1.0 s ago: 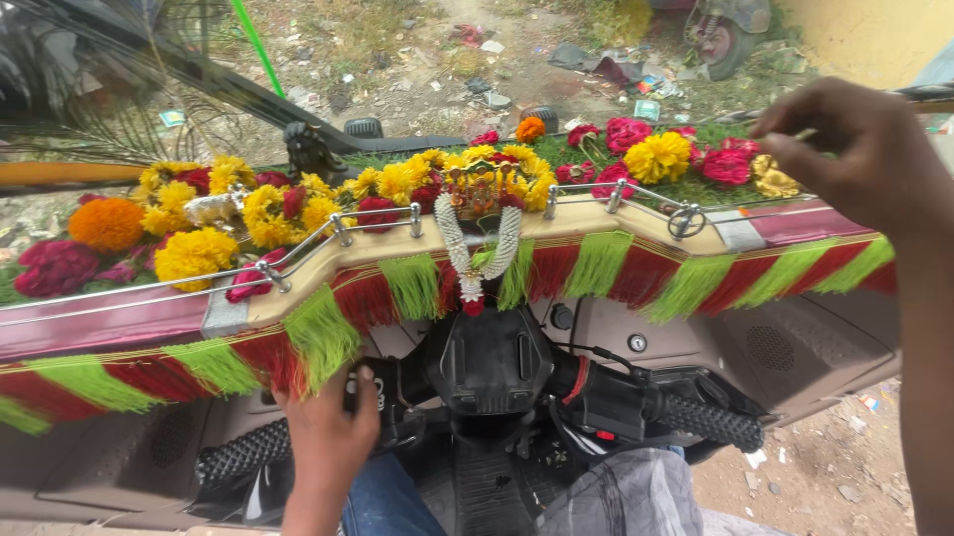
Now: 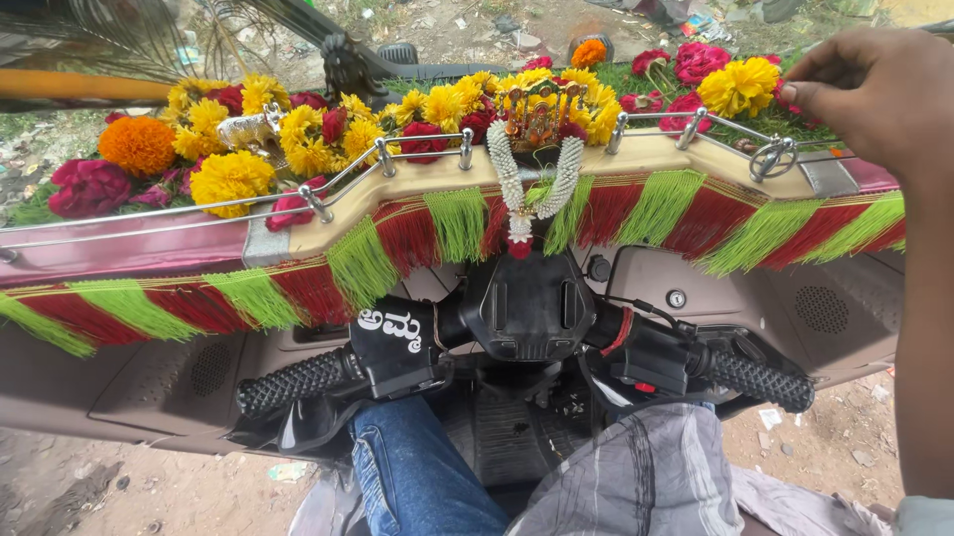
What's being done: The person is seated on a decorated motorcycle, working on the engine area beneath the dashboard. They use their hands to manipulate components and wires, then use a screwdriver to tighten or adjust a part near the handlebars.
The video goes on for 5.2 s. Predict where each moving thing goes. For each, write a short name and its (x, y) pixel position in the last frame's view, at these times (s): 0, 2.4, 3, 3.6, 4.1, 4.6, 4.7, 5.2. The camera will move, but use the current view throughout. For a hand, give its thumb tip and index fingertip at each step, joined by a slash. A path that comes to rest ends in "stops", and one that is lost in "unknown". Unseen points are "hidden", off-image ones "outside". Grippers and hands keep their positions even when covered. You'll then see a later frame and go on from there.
green-handled screwdriver: hidden outside (722, 350) (673, 299) (678, 300) stops
left hand: outside/(559, 513) outside (593, 324)/(598, 319) (527, 335)/(528, 287) stops

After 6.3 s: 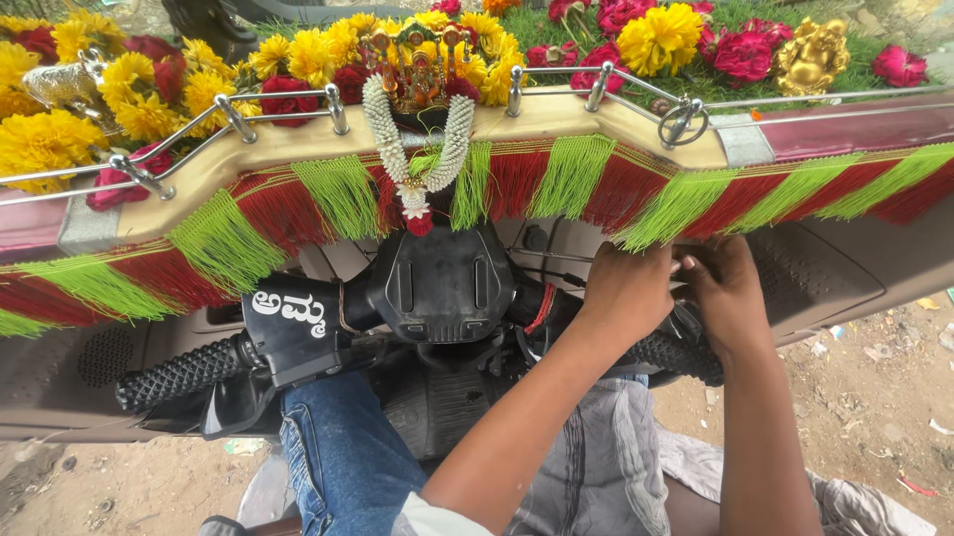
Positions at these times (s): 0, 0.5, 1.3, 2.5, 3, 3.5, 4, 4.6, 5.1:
green-handled screwdriver: (674, 265) (672, 248) stops
left hand: (670, 276)/(669, 239) (654, 255)/(661, 234) (635, 253)/(658, 233) (656, 253)/(665, 220) (648, 251)/(660, 229) (642, 246)/(659, 223) (639, 245)/(656, 226) (642, 247)/(656, 228) (644, 243)/(662, 218)
right hand: (686, 262)/(696, 238) (699, 243)/(688, 244) (709, 236)/(698, 247) (709, 242)/(696, 240) stops

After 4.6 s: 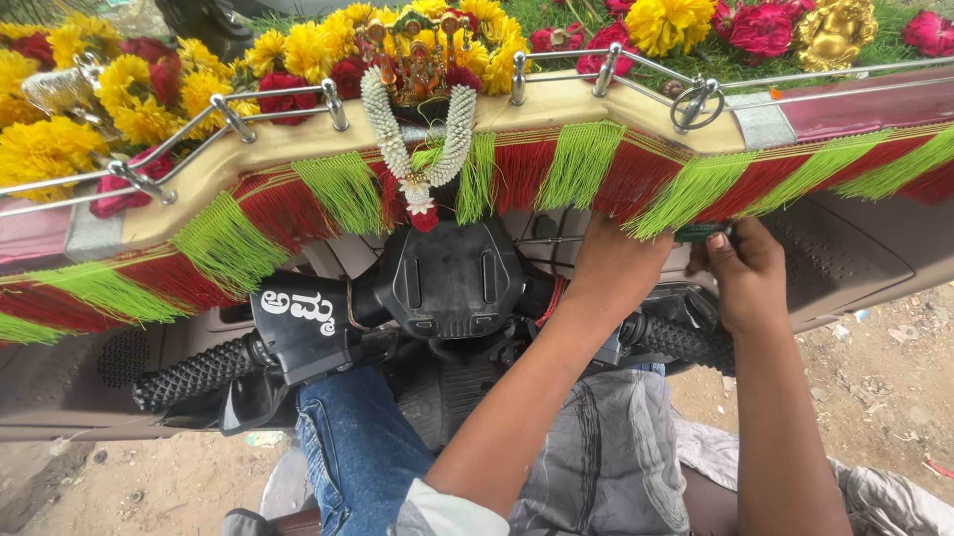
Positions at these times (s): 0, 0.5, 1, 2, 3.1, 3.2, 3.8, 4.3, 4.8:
green-handled screwdriver: (684, 234) (685, 237) (688, 234) (685, 235) (673, 231) (665, 231) (676, 260) (666, 243) (660, 241)
left hand: (656, 235)/(670, 215) (658, 231)/(676, 204) (663, 229)/(686, 200) (658, 238)/(673, 219) (652, 238)/(663, 223) (648, 231)/(665, 211) (663, 269)/(669, 238) (656, 242)/(658, 232) (641, 259)/(641, 245)
right hand: (714, 228)/(703, 226) (721, 230)/(723, 213) (724, 224)/(720, 218) (716, 222)/(703, 225) (673, 241)/(674, 251) (676, 245)/(696, 226) (682, 251)/(669, 255) (675, 246)/(676, 231) (678, 243)/(676, 249)

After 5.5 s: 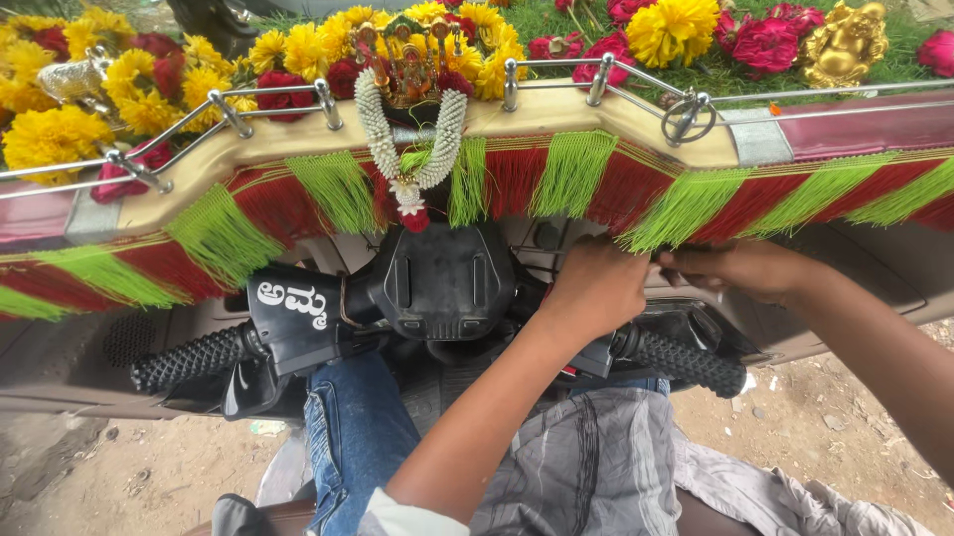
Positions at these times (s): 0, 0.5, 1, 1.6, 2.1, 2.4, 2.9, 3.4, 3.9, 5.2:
left hand: (640, 274)/(643, 262) (656, 276)/(653, 243) (650, 257)/(647, 236) (658, 252)/(653, 236) (648, 266)/(643, 244) (654, 261)/(649, 240) (643, 278)/(637, 266) (634, 274)/(645, 255) (635, 270)/(642, 262) (658, 275)/(652, 261)
right hand: (671, 257)/(672, 269) (670, 250)/(674, 258) (678, 263)/(667, 247) (690, 263)/(682, 227) (679, 222)/(684, 239) (681, 267)/(678, 256) (676, 258)/(677, 256) (678, 245)/(669, 234) (692, 268)/(684, 250) (685, 281)/(675, 266)

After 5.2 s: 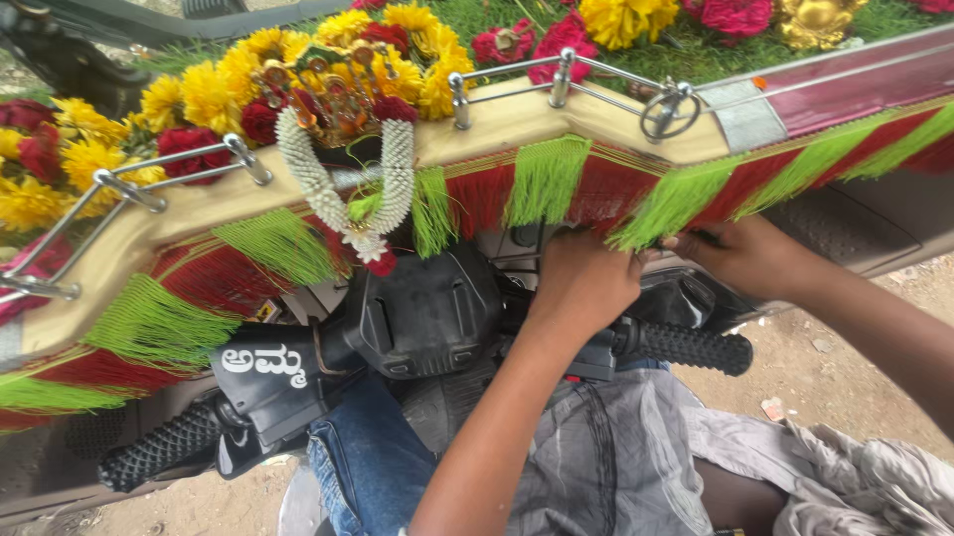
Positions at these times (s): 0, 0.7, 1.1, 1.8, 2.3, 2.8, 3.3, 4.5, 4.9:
green-handled screwdriver: (653, 246) (648, 248) (656, 239) (655, 245) (667, 249) (657, 244) (658, 235) (659, 219) (651, 225)
left hand: (648, 254)/(639, 240) (637, 261)/(634, 233) (642, 249)/(641, 224) (627, 265)/(633, 253) (626, 262)/(636, 245) (629, 258)/(631, 254) (626, 276)/(630, 259) (634, 246)/(640, 227) (626, 246)/(624, 241)
right hand: (674, 252)/(661, 237) (674, 240)/(678, 254) (682, 243)/(673, 218) (674, 249)/(672, 235) (678, 236)/(666, 224) (679, 260)/(670, 234) (683, 241)/(680, 226) (681, 197)/(676, 189) (673, 236)/(670, 212)

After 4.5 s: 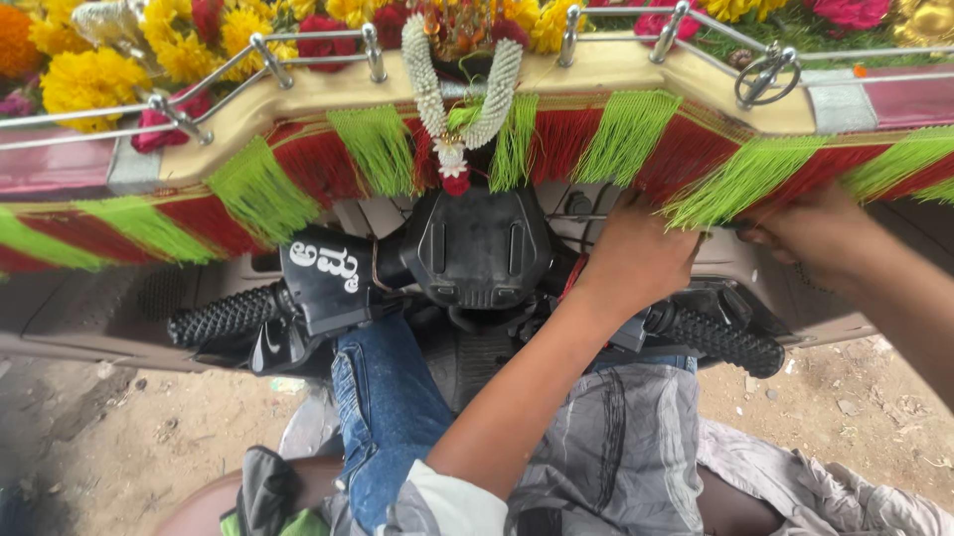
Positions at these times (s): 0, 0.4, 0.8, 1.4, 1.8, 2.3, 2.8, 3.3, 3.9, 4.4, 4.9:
green-handled screwdriver: (715, 222) (706, 226) (702, 249) (704, 256) (709, 243) (697, 248) (703, 240) (709, 249) (703, 245) (696, 242) (696, 235)
left hand: (686, 239)/(696, 221) (676, 241)/(676, 236) (690, 259)/(691, 231) (691, 271)/(692, 254) (680, 252)/(690, 234) (688, 260)/(691, 225) (695, 252)/(697, 220) (678, 251)/(711, 217) (688, 254)/(699, 218) (687, 251)/(704, 209) (692, 243)/(693, 219)
right hand: (741, 207)/(738, 200) (726, 242)/(728, 219) (706, 228)/(710, 248) (717, 255)/(701, 277) (722, 259)/(732, 235) (719, 235)/(715, 241) (718, 258)/(729, 232) (717, 256)/(717, 256) (708, 265)/(718, 238) (712, 254)/(709, 236) (713, 243)/(720, 223)

